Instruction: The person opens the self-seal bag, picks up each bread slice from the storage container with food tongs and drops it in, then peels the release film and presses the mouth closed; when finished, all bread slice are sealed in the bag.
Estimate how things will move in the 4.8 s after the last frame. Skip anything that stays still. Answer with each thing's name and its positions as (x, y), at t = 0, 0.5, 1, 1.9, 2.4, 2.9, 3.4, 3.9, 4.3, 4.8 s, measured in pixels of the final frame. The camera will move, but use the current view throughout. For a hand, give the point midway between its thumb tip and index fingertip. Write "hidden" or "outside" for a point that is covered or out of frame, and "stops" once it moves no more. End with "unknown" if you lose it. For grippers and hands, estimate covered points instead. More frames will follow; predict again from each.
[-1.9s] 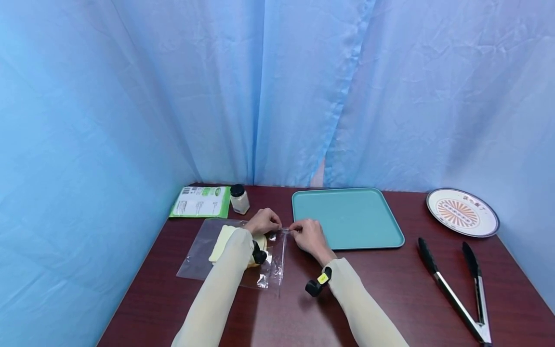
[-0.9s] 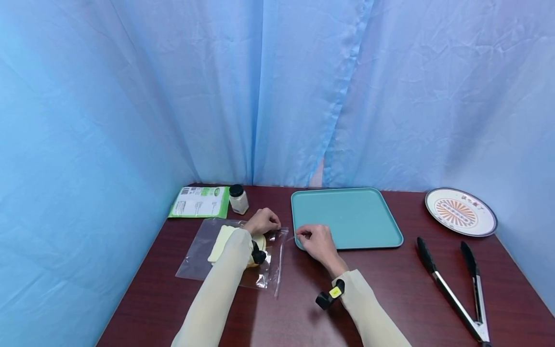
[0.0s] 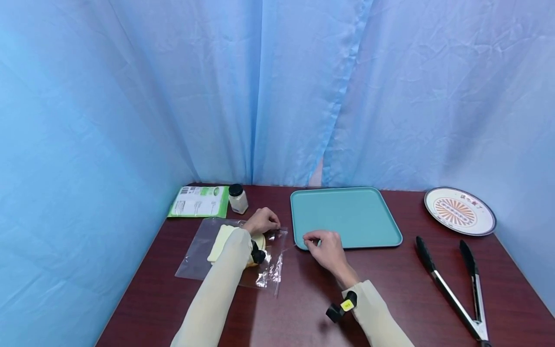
thin clear release film strip: (282, 260) (281, 261) (285, 258) (306, 260) (313, 264) (331, 271) (349, 270) (364, 274) stops
right hand: (308, 238) (315, 240) (321, 243) (343, 249) (354, 252) (371, 257) (388, 256) (394, 258) (395, 255) (396, 253)

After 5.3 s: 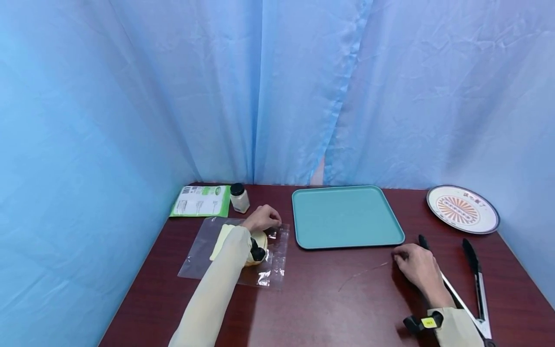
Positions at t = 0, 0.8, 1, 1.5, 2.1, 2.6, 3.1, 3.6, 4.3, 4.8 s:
clear self-seal bag with bread slices: (234, 251) (234, 251) (234, 251) (238, 251) (238, 252) (238, 264) (244, 276) stops
left hand: (285, 223) (271, 222) (267, 222) (266, 227) (264, 233) (249, 241) (239, 259) (238, 263) (220, 240) (221, 232)
right hand: (397, 253) (342, 253) (310, 269) (259, 298) (254, 304) (272, 282) (277, 265) (275, 264) (285, 247) (287, 243)

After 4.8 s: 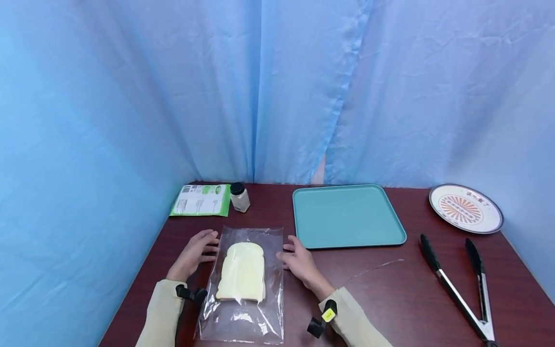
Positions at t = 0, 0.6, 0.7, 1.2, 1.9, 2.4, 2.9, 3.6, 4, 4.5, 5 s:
clear self-seal bag with bread slices: (244, 279) (244, 278) (244, 278) (243, 274) (242, 248) (246, 258) (244, 264) (236, 303) (246, 288) stops
left hand: (221, 232) (230, 241) (230, 242) (226, 236) (205, 234) (205, 241) (197, 252) (197, 267) (224, 251) (227, 239) (226, 238)
right hand: (287, 243) (283, 239) (282, 239) (282, 236) (288, 226) (290, 231) (291, 242) (282, 260) (282, 243) (281, 238) (287, 235)

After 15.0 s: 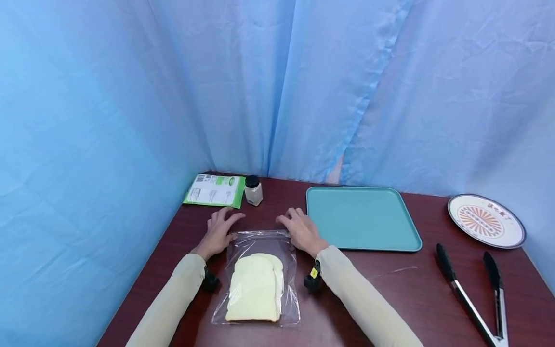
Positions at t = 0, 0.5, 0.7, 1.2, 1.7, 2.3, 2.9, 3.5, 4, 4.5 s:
left hand: (245, 225) (253, 230) (255, 231) (255, 234) (247, 235) (240, 239) (231, 240) (226, 241) (227, 236) (225, 237)
right hand: (287, 225) (277, 233) (276, 234) (281, 235) (292, 234) (302, 235) stops

